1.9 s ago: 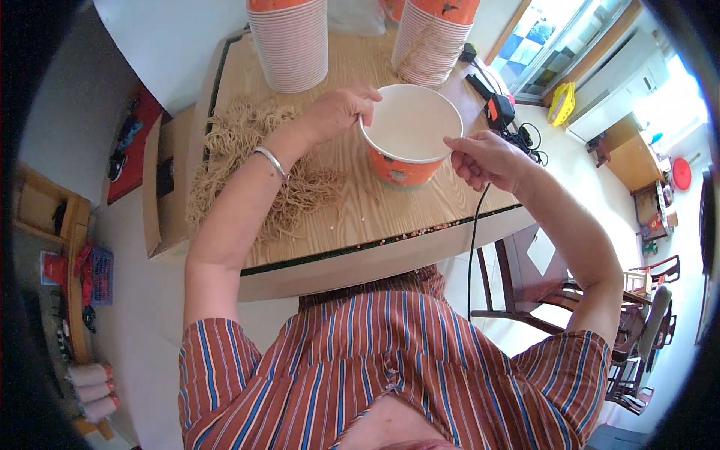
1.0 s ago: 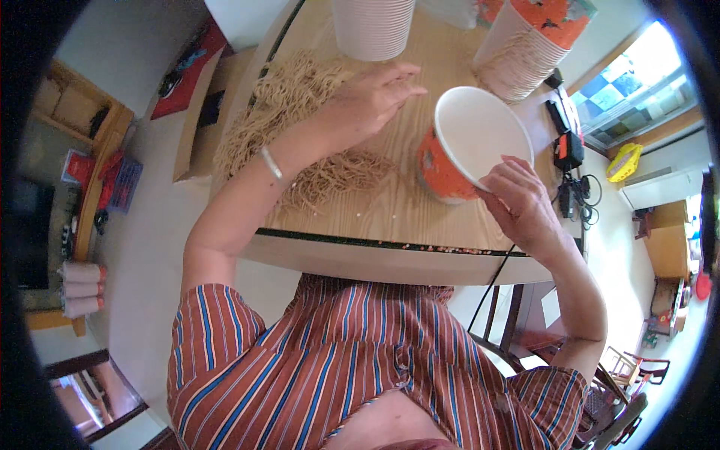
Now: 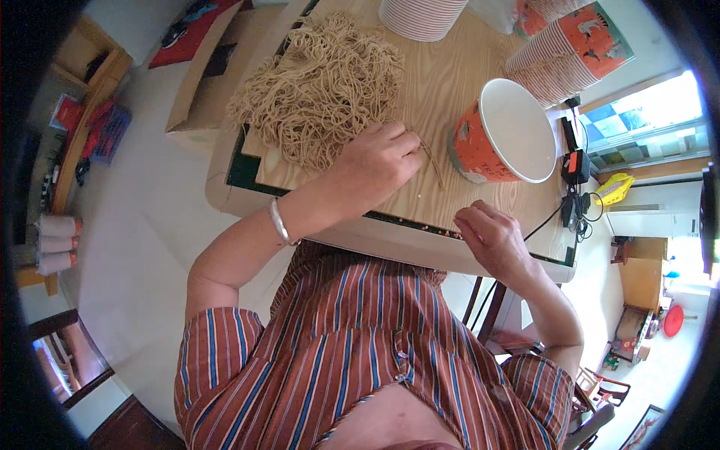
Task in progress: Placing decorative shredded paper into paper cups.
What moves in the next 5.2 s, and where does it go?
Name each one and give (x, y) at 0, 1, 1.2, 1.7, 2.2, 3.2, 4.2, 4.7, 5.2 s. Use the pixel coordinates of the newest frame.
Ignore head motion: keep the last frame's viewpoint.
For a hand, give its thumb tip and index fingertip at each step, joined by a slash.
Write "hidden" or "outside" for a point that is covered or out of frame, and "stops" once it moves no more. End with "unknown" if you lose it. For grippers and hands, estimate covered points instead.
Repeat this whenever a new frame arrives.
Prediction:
strand of tan paper twine: (431, 161) (432, 165) (409, 138) (408, 125) (418, 143) (537, 105) (514, 154) stops
left hand: (406, 172)/(408, 165) (411, 160)/(418, 154) (391, 133)/(392, 128) (392, 121)/(395, 117) (403, 143)/(411, 132) (396, 134)/(396, 130) (495, 92)/(487, 92) (510, 96)/(484, 105) (503, 91)/(492, 100)
right hand: (463, 227)/(464, 222) (445, 205)/(444, 185) (403, 210)/(398, 189) (412, 144)/(415, 127) (430, 129)/(421, 129) (637, 102)/(630, 95) (516, 115)/(508, 123) (513, 115)/(506, 120) (510, 107)/(509, 106)

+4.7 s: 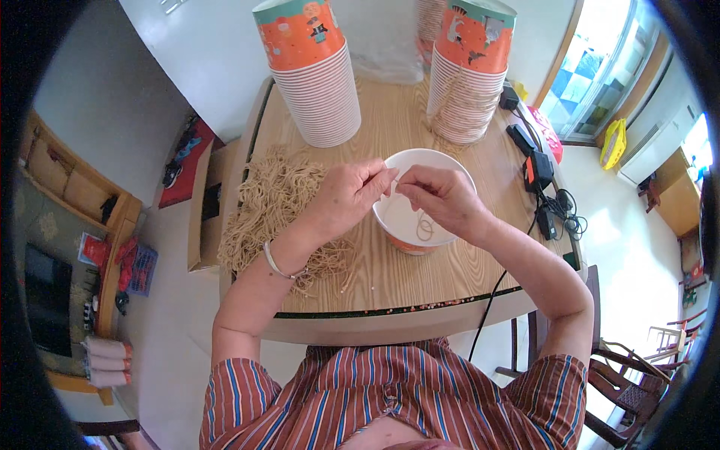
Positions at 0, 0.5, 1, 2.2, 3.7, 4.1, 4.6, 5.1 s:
left hand: (392, 174)/(380, 192) (385, 173)/(383, 185) (381, 179)/(384, 183) (363, 199)/(368, 191) (363, 202)/(369, 195) (364, 202)/(367, 198) (363, 201)/(364, 198) (366, 202)/(370, 194)
right hand: (404, 189)/(405, 194) (397, 183)/(400, 180) (400, 182)/(402, 181) (394, 195)/(399, 195) (388, 195)/(393, 195) (386, 196)/(391, 197) (385, 196)/(390, 197) (382, 196)/(385, 197)

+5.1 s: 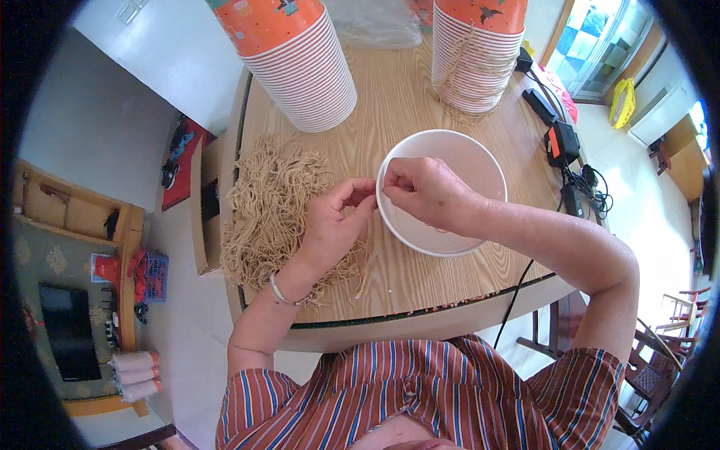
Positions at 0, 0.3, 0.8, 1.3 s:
left hand: (372, 199)/(376, 189) (370, 198)/(371, 191) (338, 184)/(338, 183) (372, 174)/(372, 168)

